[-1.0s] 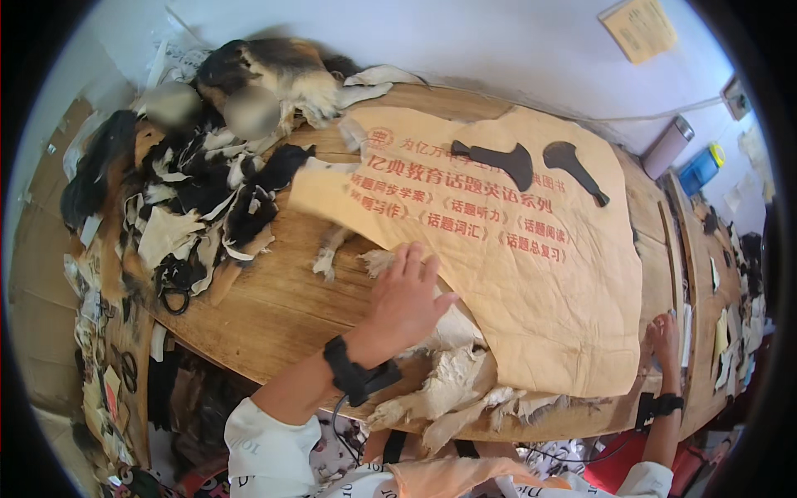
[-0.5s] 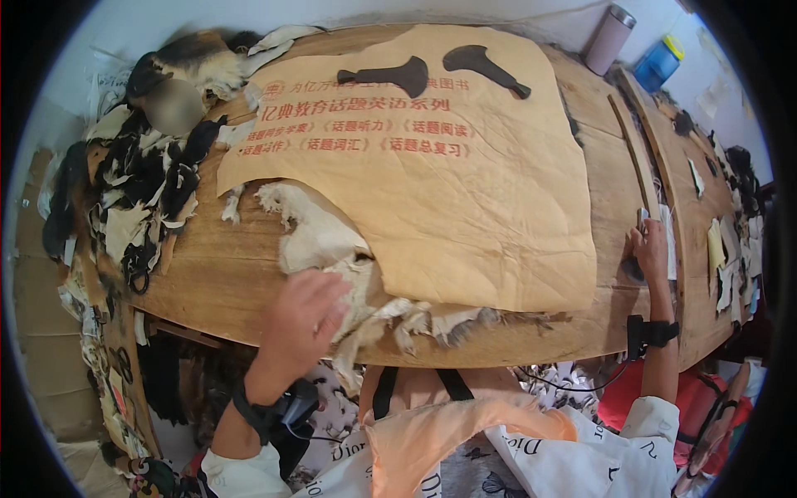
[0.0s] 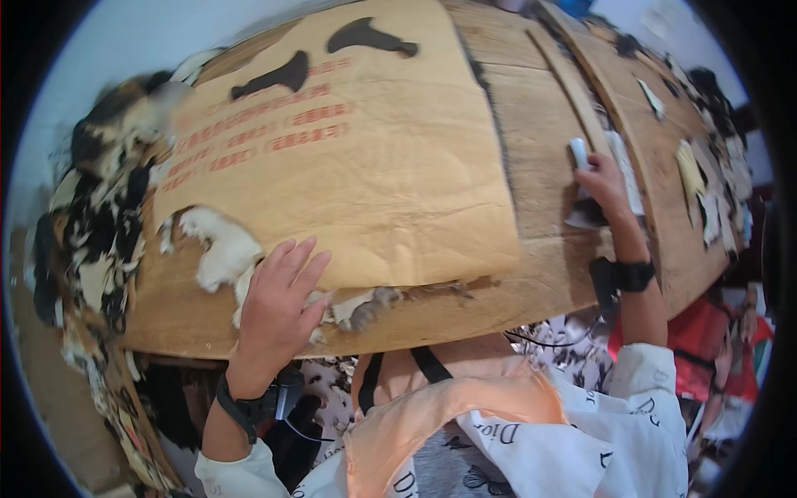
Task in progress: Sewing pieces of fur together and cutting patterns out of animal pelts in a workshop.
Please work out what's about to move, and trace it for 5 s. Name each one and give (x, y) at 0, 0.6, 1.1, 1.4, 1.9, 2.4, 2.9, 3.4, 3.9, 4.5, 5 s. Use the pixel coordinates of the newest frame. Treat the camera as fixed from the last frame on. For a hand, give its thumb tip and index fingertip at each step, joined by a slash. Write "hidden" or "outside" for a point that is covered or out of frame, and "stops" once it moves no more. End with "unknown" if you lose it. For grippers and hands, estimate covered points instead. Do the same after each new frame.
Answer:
tan paper pattern with red print: (355, 162) (362, 135) (346, 174) (314, 163) (304, 106) (283, 112) stops
long wooden ruler: (572, 95) (574, 88) (558, 87) (463, 86) (367, 125) (424, 117) (461, 120) stops
metal-handled fur knife: (583, 182) (597, 148) (593, 144) (570, 156) (535, 198) (521, 149) (509, 204) (493, 221) (485, 271) (514, 275) (443, 279)
large pelt with cream leather side: (237, 259) (237, 259) (237, 259) (237, 259) (237, 259) (237, 259) (349, 232) (351, 219) (357, 203) (351, 195) (349, 224)
left hand: (314, 300)/(316, 260) (301, 232)/(305, 236) (341, 298)/(352, 269) (322, 287)/(325, 258) (254, 142)/(252, 142) (291, 269)/(293, 230) (348, 357)/(327, 313) (321, 320)/(338, 283) (310, 215)/(321, 219) (305, 226)/(318, 224) (328, 343)/(340, 323)
right hand: (578, 171)/(586, 164) (587, 142)/(595, 138) (585, 142)/(591, 123) (573, 166)/(561, 129) (544, 208)/(520, 168) (529, 158)/(503, 131) (510, 215)/(509, 198) (494, 234)/(495, 214) (474, 282)/(485, 261) (507, 283)/(515, 264) (430, 257)/(405, 253)

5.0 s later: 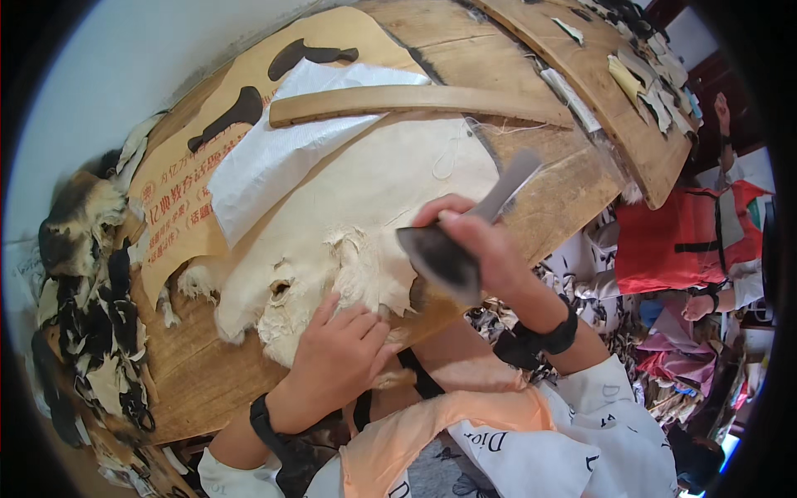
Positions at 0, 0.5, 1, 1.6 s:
metal-handled fur knife: (471, 230) (434, 256) (433, 270) (407, 216)
left hand: (378, 347)/(383, 321) (389, 314)/(389, 299) (380, 281)/(383, 273) (361, 265)/(365, 258)
right hand: (451, 215)/(427, 221) (406, 253)/(400, 249) (408, 270)/(409, 263) (391, 221)/(391, 217)

